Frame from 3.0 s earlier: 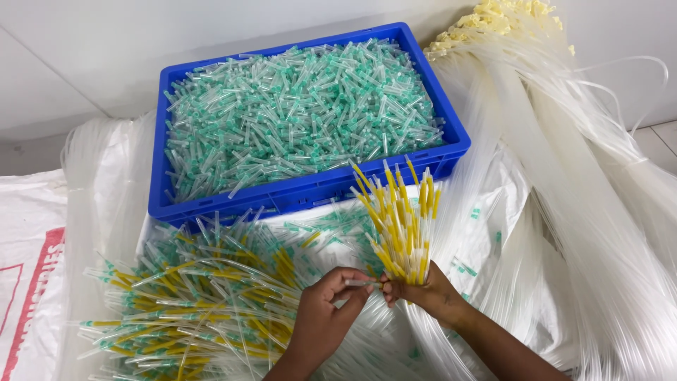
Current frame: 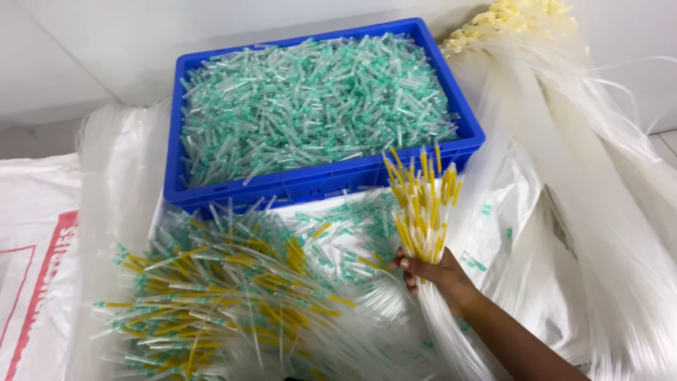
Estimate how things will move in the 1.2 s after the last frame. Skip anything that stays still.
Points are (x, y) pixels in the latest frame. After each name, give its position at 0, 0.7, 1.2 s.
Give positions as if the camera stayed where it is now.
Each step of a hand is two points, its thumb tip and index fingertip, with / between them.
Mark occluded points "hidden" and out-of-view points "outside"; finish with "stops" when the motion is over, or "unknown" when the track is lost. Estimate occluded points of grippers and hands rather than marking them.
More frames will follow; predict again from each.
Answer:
left hand: outside/(156, 369) (391, 263)/(388, 258) (315, 242)/(318, 234)

